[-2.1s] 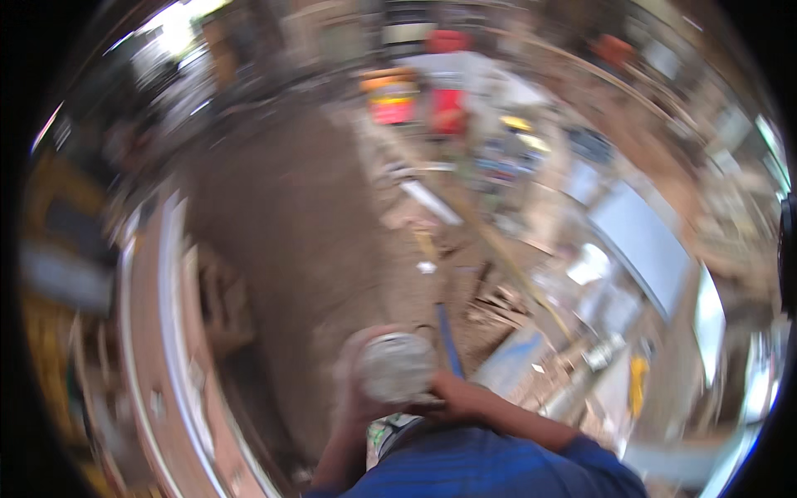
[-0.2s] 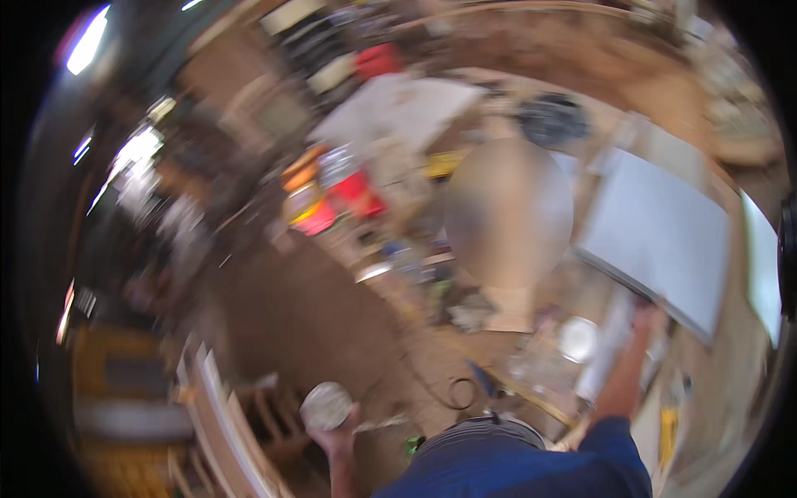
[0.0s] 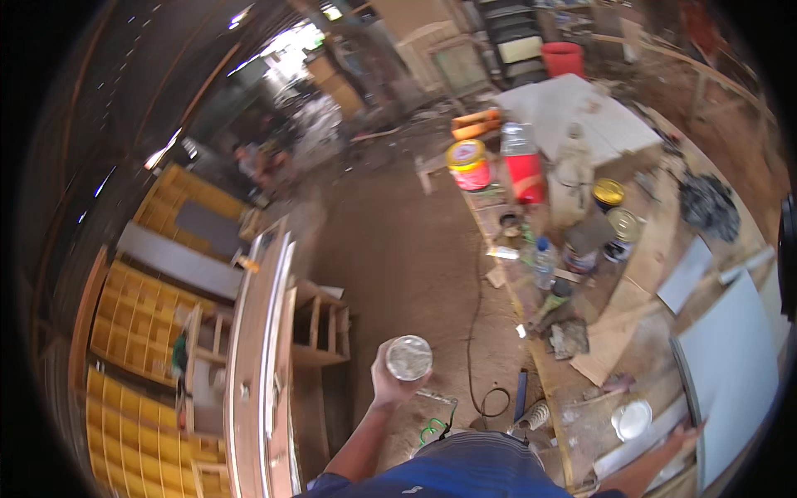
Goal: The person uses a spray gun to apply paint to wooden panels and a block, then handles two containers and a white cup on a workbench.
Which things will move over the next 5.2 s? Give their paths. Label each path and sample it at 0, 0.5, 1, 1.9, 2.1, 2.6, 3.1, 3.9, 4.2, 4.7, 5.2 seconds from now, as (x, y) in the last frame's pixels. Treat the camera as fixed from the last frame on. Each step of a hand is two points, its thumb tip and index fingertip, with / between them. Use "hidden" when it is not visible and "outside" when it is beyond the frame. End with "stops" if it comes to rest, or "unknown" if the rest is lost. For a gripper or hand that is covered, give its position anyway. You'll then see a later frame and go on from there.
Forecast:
spray gun with metal paint cup: (411, 376) (412, 395) (414, 392) (413, 390) (410, 390) (408, 394) (396, 401) (375, 423) (368, 432) (374, 429) (381, 426)
round paint-stained lid: (408, 357) (406, 377) (406, 374) (406, 372) (405, 373) (402, 376) (390, 385) (370, 409) (366, 421) (370, 418) (378, 413)
white plastic cup: (631, 420) (631, 420) (631, 420) (631, 420) (631, 420) (631, 420) (631, 420) (631, 420) (631, 420) (635, 405) (627, 389)
left hand: (429, 369)/(404, 343) (427, 385)/(401, 361) (427, 384)/(399, 359) (427, 382)/(398, 355) (425, 382)/(396, 356) (423, 386)/(393, 362) (411, 394)/(382, 371) (387, 418)/(362, 393) (385, 431)/(364, 404) (390, 428)/(369, 400) (397, 422)/(374, 395)
right hand: (690, 420)/(705, 416) (705, 401)/(708, 401) (709, 396)/(711, 395) (713, 398)/(714, 395) (705, 398)/(705, 396) (701, 406)/(701, 402) (701, 406)/(699, 401) (688, 393)/(686, 386) (638, 402)/(650, 395) (621, 413)/(662, 390) (625, 397)/(646, 364)

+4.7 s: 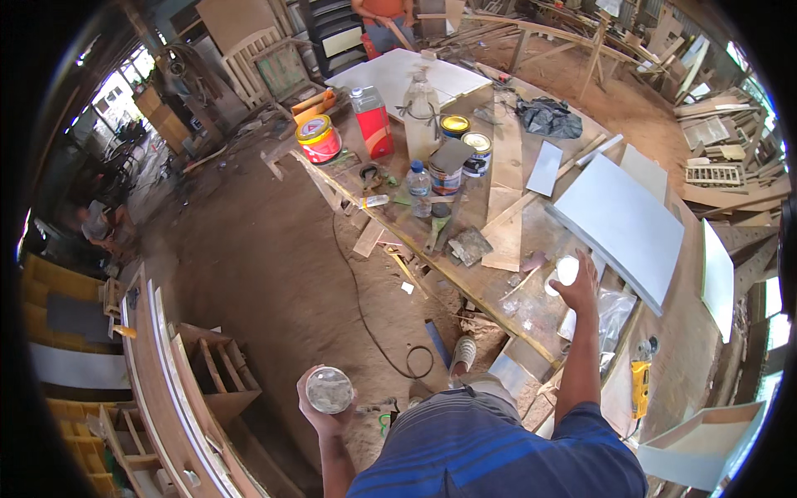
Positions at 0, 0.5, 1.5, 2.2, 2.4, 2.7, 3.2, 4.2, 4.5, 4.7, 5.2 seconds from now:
spray gun with metal paint cup: (340, 400) (345, 392) (345, 409) (341, 410) (340, 411) (341, 412) (342, 412) (325, 441) stops
round paint-stained lid: (329, 390) (335, 380) (331, 399) (327, 399) (326, 400) (327, 402) (328, 401) (312, 429) (305, 435) (301, 444) (299, 450)
white plastic cup: (564, 273) (550, 258) (478, 193) (483, 193) (484, 193) (484, 193) (476, 200) stops
left hand: (355, 392)/(317, 370) (358, 380)/(320, 362) (351, 396)/(312, 391) (347, 397)/(307, 390) (346, 398)/(307, 392) (347, 398)/(307, 392) (348, 400)/(308, 393) (329, 429)/(294, 421) (326, 426)/(293, 419) (326, 428)/(296, 421) (332, 433)/(300, 417)
right hand: (555, 285)/(580, 252) (552, 265)/(557, 231) (473, 204)/(481, 167) (482, 201)/(489, 169) (483, 202)/(489, 170) (484, 201)/(488, 170) (486, 165)/(485, 148) (309, 381)/(284, 339) (304, 460)/(269, 418) (300, 456)/(275, 430) (303, 455)/(266, 434)

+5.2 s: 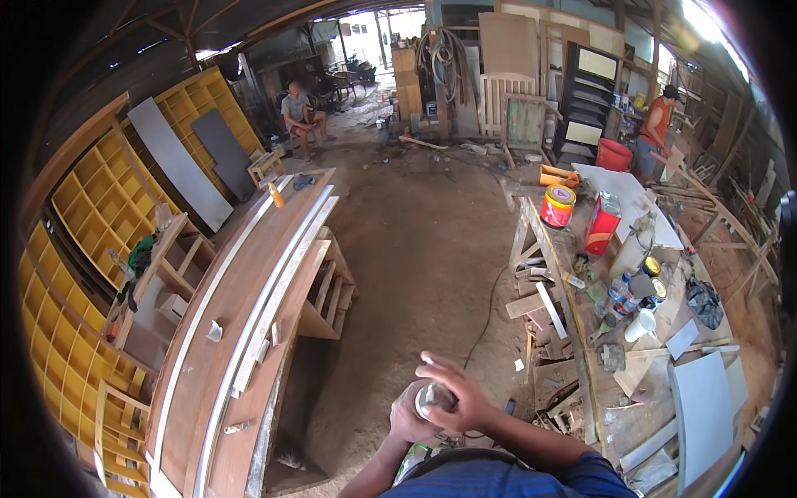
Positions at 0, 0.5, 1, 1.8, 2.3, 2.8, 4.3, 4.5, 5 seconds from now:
spray gun with metal paint cup: (432, 412) (429, 401) (439, 404) (432, 401) (428, 401) (419, 396) (480, 355) (488, 349) (473, 347)
round paint-stained lid: (435, 401) hidden hidden hidden hidden (561, 379) hidden hidden (632, 359)
white plastic cup: (640, 326) (640, 326) (640, 326) (640, 326) (640, 326) (640, 326) (637, 324) (638, 332) (654, 318)
left hand: (447, 411)/(433, 380) (443, 403)/(425, 372) (448, 404)/(433, 374) (442, 401)/(428, 373) (439, 402)/(425, 373) (432, 396)/(419, 367) (493, 356)/(477, 333) (498, 351)/(483, 323) (484, 349)/(462, 324)
right hand: (429, 407)/(424, 368) (450, 439)/(429, 385) (474, 440)/(444, 401) (485, 430)/(458, 398) (487, 433)/(476, 421) (586, 370)/(551, 330) (619, 340)/(641, 333) (622, 337)/(639, 333) (640, 320)/(661, 313)

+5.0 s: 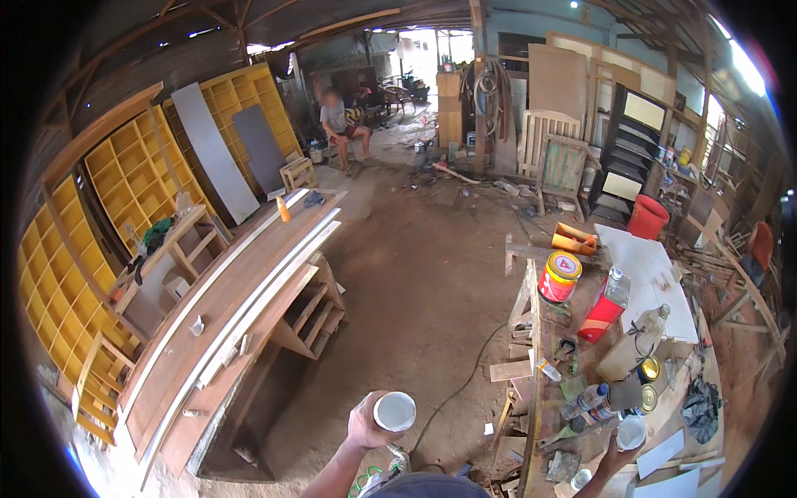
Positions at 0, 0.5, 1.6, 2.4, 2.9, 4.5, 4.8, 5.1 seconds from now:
spray gun with metal paint cup: (394, 423) (384, 416) (355, 416) (356, 416) (353, 414) (359, 410) (365, 410) (361, 402)
white plastic cup: (630, 435) (527, 392) (358, 394) (357, 396) (355, 394) (358, 388) (365, 387) (390, 394)
left hand: (405, 428)/(390, 397) (394, 422)/(380, 388) (367, 422)/(352, 390) (369, 423)/(356, 391) (366, 422)/(354, 391) (370, 416)/(358, 386) (373, 417)/(365, 385) (378, 415)/(371, 385)
right hand: (615, 432)/(643, 427) (509, 412)/(546, 365) (379, 418)/(369, 370) (378, 418)/(367, 376) (378, 418)/(366, 375) (384, 408)/(366, 371) (387, 410)/(374, 372) (384, 420)/(398, 380)

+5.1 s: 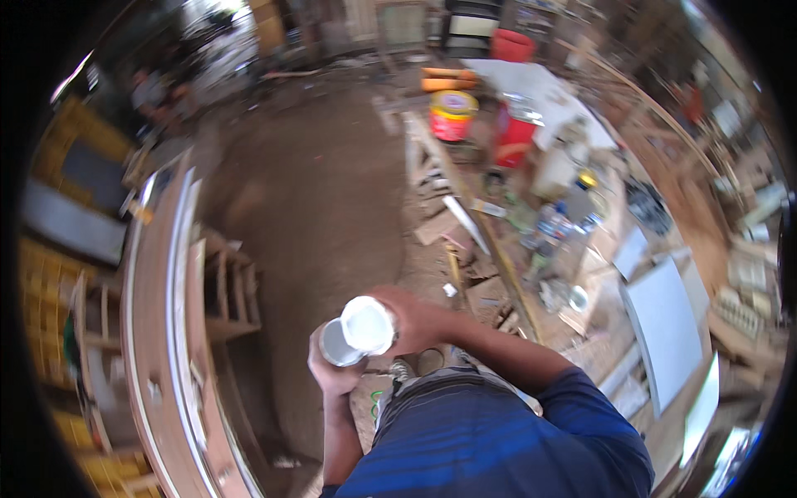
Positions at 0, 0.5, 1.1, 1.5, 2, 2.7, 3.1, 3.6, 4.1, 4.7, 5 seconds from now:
spray gun with metal paint cup: (339, 349) (371, 335) (384, 325) (392, 321) (404, 329) (381, 353) (372, 360) stops
round paint-stained lid: (578, 299) (578, 299) (571, 303) (567, 305) (623, 288) (418, 284) (366, 344) (364, 347) stops
white plastic cup: (369, 325) (554, 275) (583, 254) stops
left hand: (365, 350)/(335, 324) (389, 333)/(362, 305) (403, 327)/(374, 297) (411, 319)/(381, 293) (418, 328)/(391, 301) (395, 349)/(363, 325) (383, 353)/(351, 330) (385, 350)/(351, 328) (386, 349)/(353, 326) (394, 357)/(356, 329) (394, 357)/(359, 330)
right hand: (378, 354)/(361, 302) (530, 287)/(561, 265) (564, 261)/(590, 254) (562, 317)/(577, 290) (640, 302)/(629, 251) (436, 303)/(421, 272) (375, 364)/(343, 328) (374, 372)/(342, 343) (376, 368)/(343, 338) (386, 375)/(346, 350) (389, 373)/(349, 353)

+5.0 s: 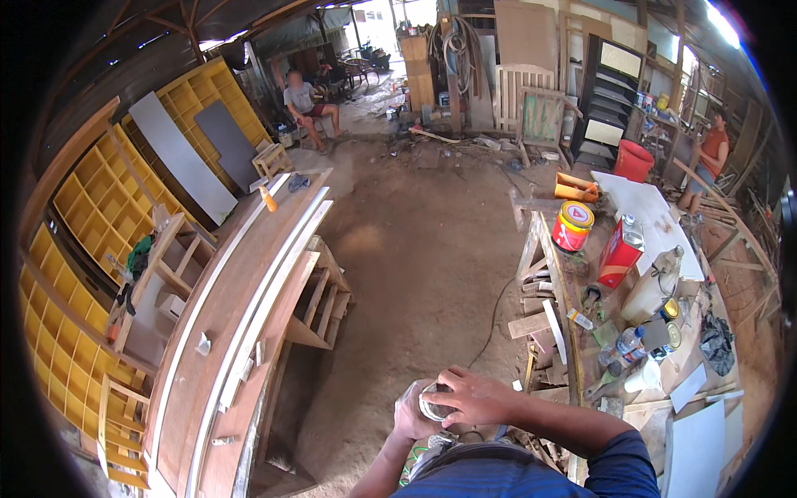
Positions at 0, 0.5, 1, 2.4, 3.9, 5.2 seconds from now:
spray gun with metal paint cup: (436, 416) (436, 418) (434, 412) (400, 369) (496, 381) outside
round paint-stained lid: (437, 402) (436, 404) (434, 396) (396, 352) (517, 368) outside
left hand: (454, 417)/(436, 384) (453, 419)/(438, 386) (450, 413)/(434, 380) (402, 375)/(396, 332) (446, 399)/(442, 400) (646, 464)/(653, 444)
right hand: (448, 426)/(423, 398) (448, 427)/(421, 399) (442, 423)/(420, 383) (384, 400)/(385, 392) (459, 398)/(471, 388) outside

